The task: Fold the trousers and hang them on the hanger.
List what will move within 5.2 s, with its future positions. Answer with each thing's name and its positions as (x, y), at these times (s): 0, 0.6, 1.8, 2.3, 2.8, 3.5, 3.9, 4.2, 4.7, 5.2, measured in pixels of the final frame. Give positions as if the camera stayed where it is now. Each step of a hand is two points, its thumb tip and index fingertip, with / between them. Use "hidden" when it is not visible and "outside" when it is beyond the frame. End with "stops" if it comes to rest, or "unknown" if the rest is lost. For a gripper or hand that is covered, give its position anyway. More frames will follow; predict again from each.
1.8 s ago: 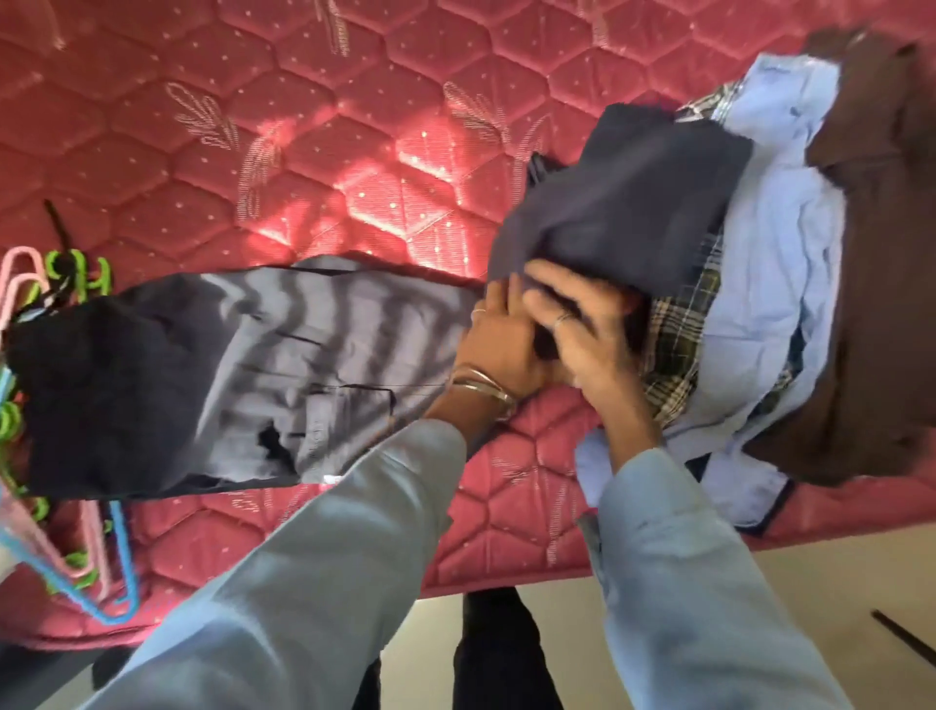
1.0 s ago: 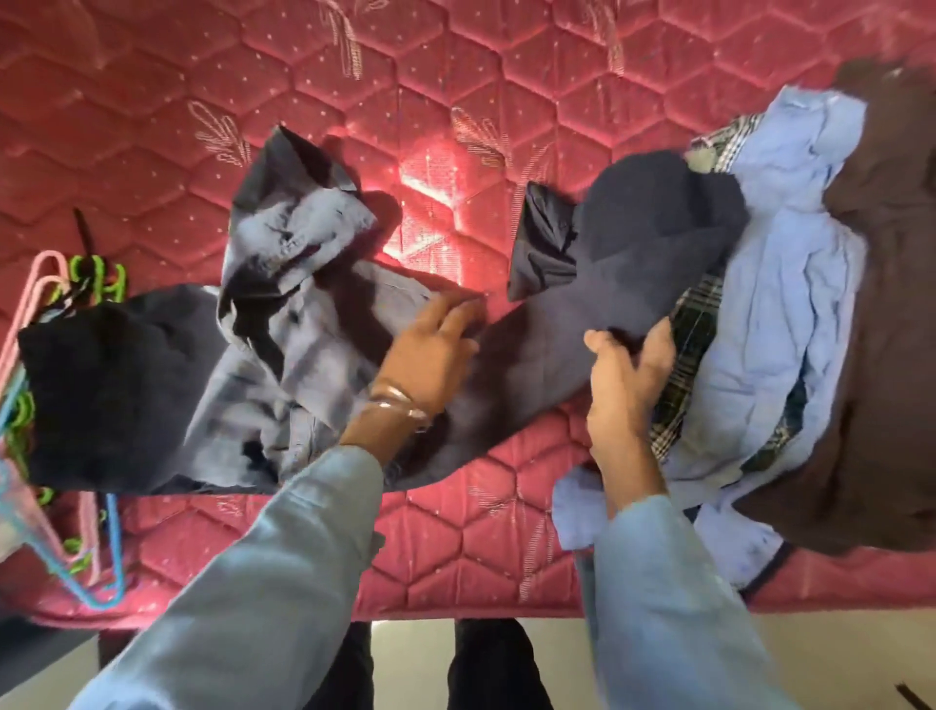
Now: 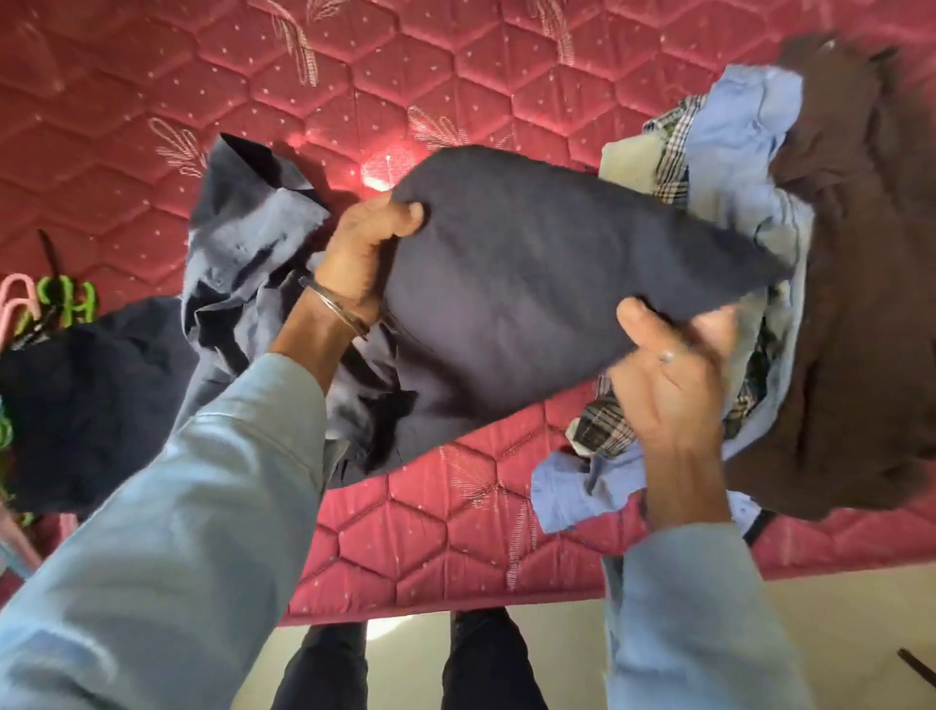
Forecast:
dark navy cargo trousers: (409, 359) (453, 377) (417, 378) (366, 384) (374, 381) (451, 380) (448, 381) (444, 381) (458, 391) (460, 383)
left hand: (431, 225)/(441, 217) (537, 476)/(548, 395) (228, 332)/(157, 339) (224, 297)/(218, 310) (549, 376)/(576, 382) (496, 433)/(528, 368) (512, 459)/(510, 375) (449, 423)/(463, 363) (485, 459)/(533, 405) (499, 485)/(524, 400)
right hand: (608, 307)/(663, 254) (719, 381)/(745, 378) (393, 371)/(401, 377) (362, 345)/(367, 346) (619, 325)/(630, 271) (586, 312)/(608, 334) (730, 304)/(744, 313) (733, 298)/(708, 298) (828, 357)/(845, 351) (879, 435)/(888, 419)

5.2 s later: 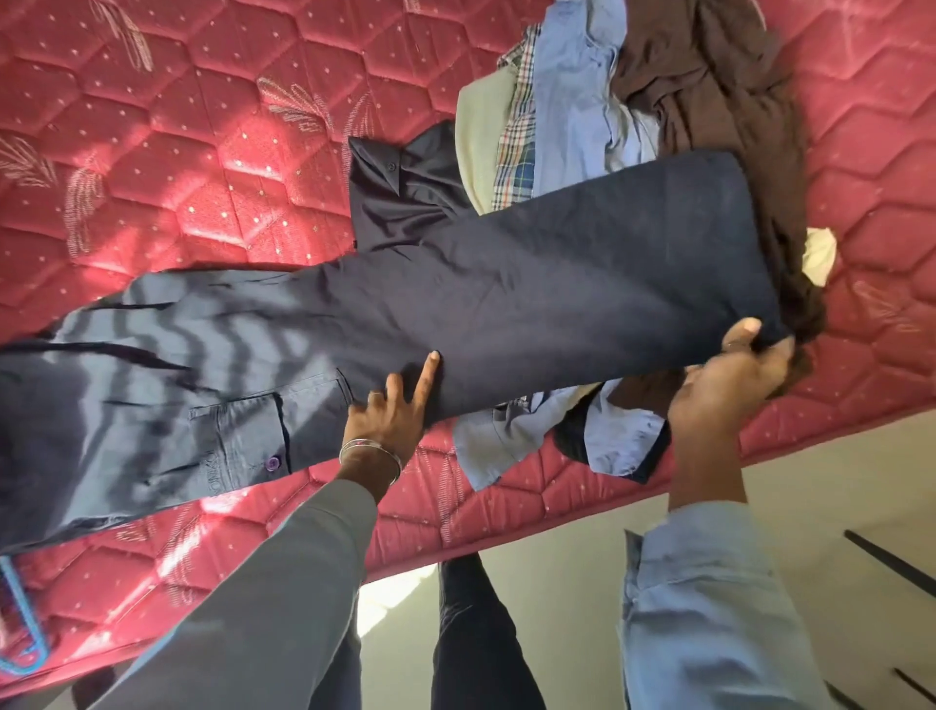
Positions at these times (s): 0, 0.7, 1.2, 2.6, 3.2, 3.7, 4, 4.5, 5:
dark navy cargo trousers: (344, 351) (342, 351) (350, 351) (291, 376) (207, 382) (209, 366) (263, 374) (317, 356) (349, 353)
left hand: (416, 448)/(423, 359) (417, 397)/(415, 375) (375, 424)/(362, 312) (206, 457)/(124, 389) (106, 471)/(16, 363) (105, 469)/(21, 364) (89, 442)/(34, 358) (338, 423)/(351, 376) (417, 464)/(407, 374)
right hand: (731, 325)/(742, 309) (559, 315)/(598, 258) (611, 245)/(654, 202) (242, 325)/(244, 281) (111, 293)/(154, 276) (103, 383)/(92, 341) (381, 352)/(435, 332) (514, 372)/(544, 378) (599, 338)/(615, 357)

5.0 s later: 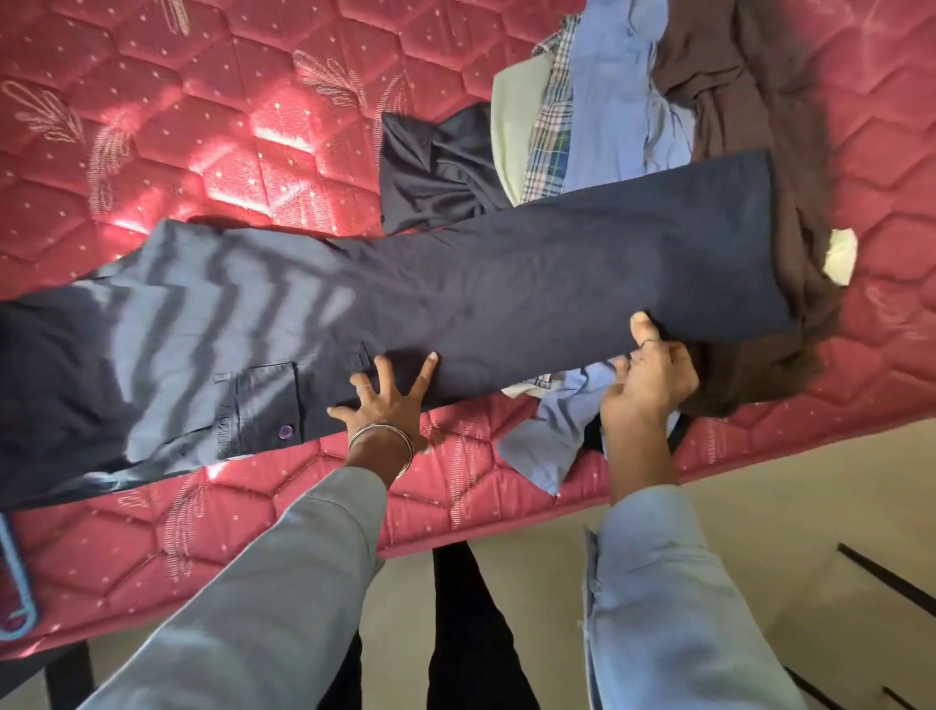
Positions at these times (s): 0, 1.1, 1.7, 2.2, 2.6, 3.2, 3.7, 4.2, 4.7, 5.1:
dark navy cargo trousers: (373, 322) (151, 365) (148, 372) (154, 369) (168, 365) (146, 368) (245, 394) (238, 386) stops
blue plastic hanger: (18, 578) (18, 578) (18, 578) (18, 578) (18, 578) (18, 578) (18, 578) (18, 578) (18, 578) (95, 480)
left hand: (432, 442)/(428, 349) (75, 382)/(87, 397) outside (149, 447)/(111, 363) (145, 437)/(103, 361) (73, 440)/(91, 453) (149, 478)/(163, 498) (215, 460)/(179, 408) (30, 443)/(37, 433) outside
right hand: (625, 320)/(642, 338) (163, 439)/(162, 409) (242, 398)/(266, 361) (181, 417)/(175, 368) (336, 356)/(388, 336) (318, 407)/(347, 386) (429, 434)/(465, 420) (286, 442)/(294, 362) (235, 399)/(244, 365) outside

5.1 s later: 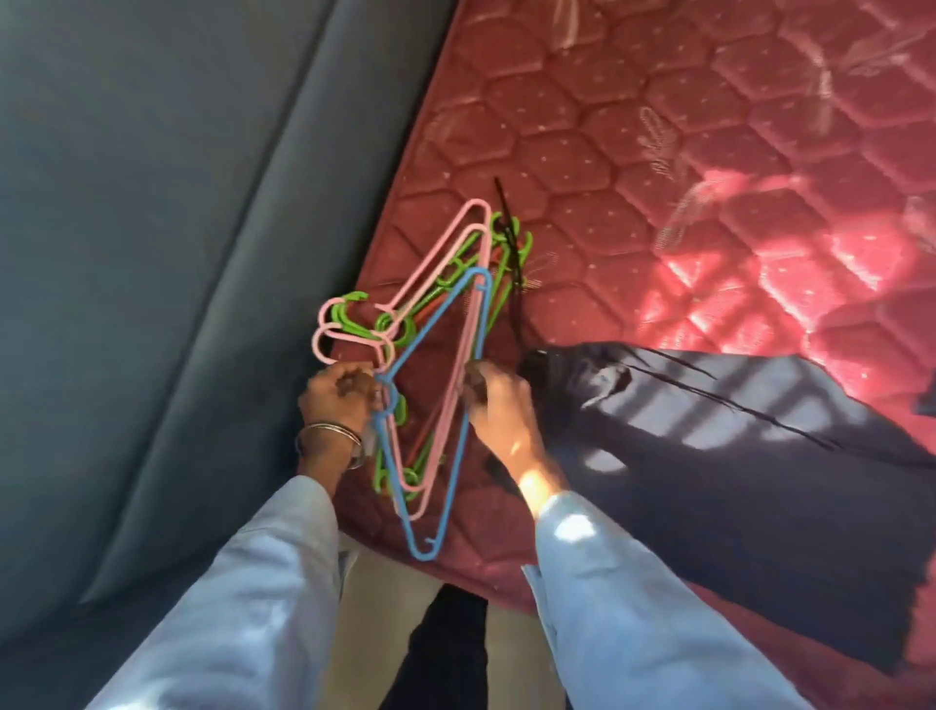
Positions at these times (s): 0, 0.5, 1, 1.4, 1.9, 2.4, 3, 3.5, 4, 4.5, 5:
dark navy cargo trousers: (731, 468) (731, 468) (731, 468) (731, 468) (731, 468) (731, 468) (714, 465) (771, 481) (781, 496) (766, 489) (806, 522)
blue plastic hanger: (417, 410) (422, 408) (462, 380) (763, 444) outside (881, 533) (833, 554) (775, 546) (669, 458) (669, 453) (671, 470)
left hand: (369, 375)/(377, 367) (326, 384)/(318, 394) (407, 276)/(415, 304) (551, 368)/(557, 381) (825, 561)/(816, 538) outside (864, 549)/(841, 538) (809, 547)/(791, 524) (666, 443)/(643, 431) (684, 437)/(668, 428) (694, 437)/(676, 420)
right hand: (470, 391)/(468, 373) (466, 384)/(475, 363) (442, 384)/(454, 337) (828, 450)/(819, 446) outside (903, 602)/(929, 554) (886, 579)/(901, 589) outside (929, 610)/outside outside (932, 531)/outside

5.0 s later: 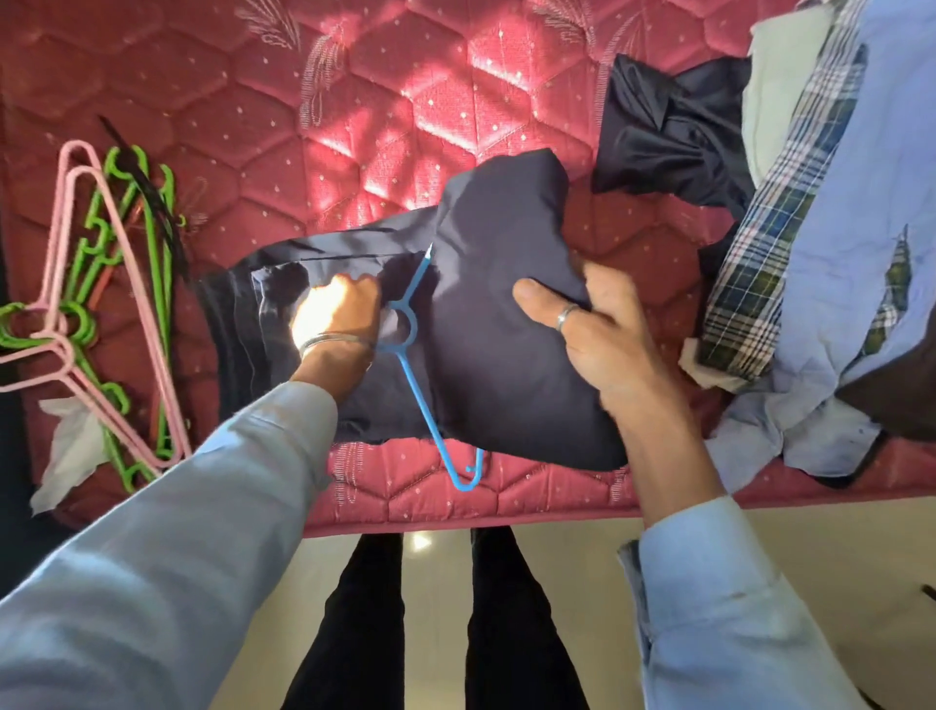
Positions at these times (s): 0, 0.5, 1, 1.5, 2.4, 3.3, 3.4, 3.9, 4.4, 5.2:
dark navy cargo trousers: (431, 337) (439, 325) (442, 323) (448, 334) (424, 342) (162, 312) (141, 340) (482, 353) (516, 353) (508, 335)
blue plastic hanger: (417, 344) (385, 352) (383, 354) (392, 348) (460, 357) (142, 253) (262, 271) (642, 338) (645, 338) (641, 351)
left hand: (369, 302)/(357, 294) (344, 312)/(339, 316) (343, 343)/(325, 334) (312, 319)/(330, 344) (366, 336)/(371, 325) (173, 306)/(145, 302) (95, 214)/(52, 191) (463, 263)/(483, 248) (583, 267)/(562, 247) (542, 274)/(493, 266)
right hand: (520, 294)/(520, 276) (598, 328)/(612, 321) (597, 329)/(613, 316) (602, 343)/(607, 331) (440, 372)/(461, 342) (228, 291)/(170, 281) (344, 277)/(313, 251) (681, 341)/(682, 327) (675, 326)/(672, 325) (668, 347)/(677, 347)

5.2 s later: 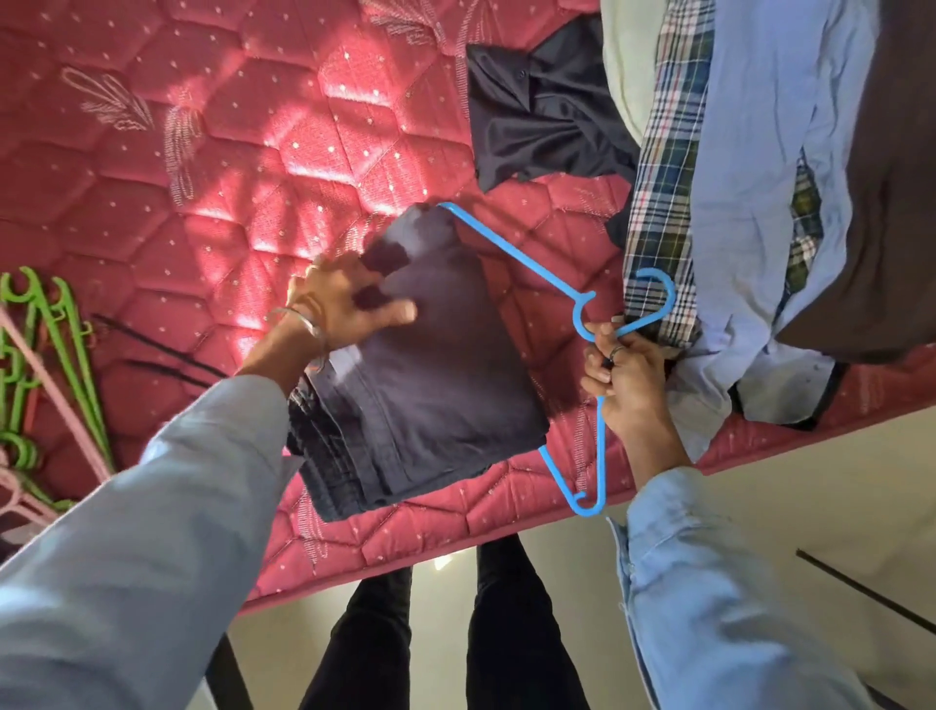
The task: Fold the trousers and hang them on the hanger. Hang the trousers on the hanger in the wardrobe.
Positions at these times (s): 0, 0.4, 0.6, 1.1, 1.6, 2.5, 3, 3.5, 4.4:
dark navy cargo trousers: (417, 366) (410, 371) (408, 369) (390, 364) (387, 391) hidden hidden hidden hidden
blue plastic hanger: (563, 344) (550, 324) (552, 319) (547, 317) (529, 329) hidden hidden hidden hidden
left hand: (424, 302)/(393, 296) (370, 293)/(327, 304) (351, 297)/(311, 297) (473, 430)/(435, 358) (363, 373)/(346, 360) unknown
right hand: (590, 332)/(595, 332) (580, 303)/(576, 305) (583, 294)/(577, 297) (578, 299)/(572, 300) (556, 295)/(550, 316) unknown

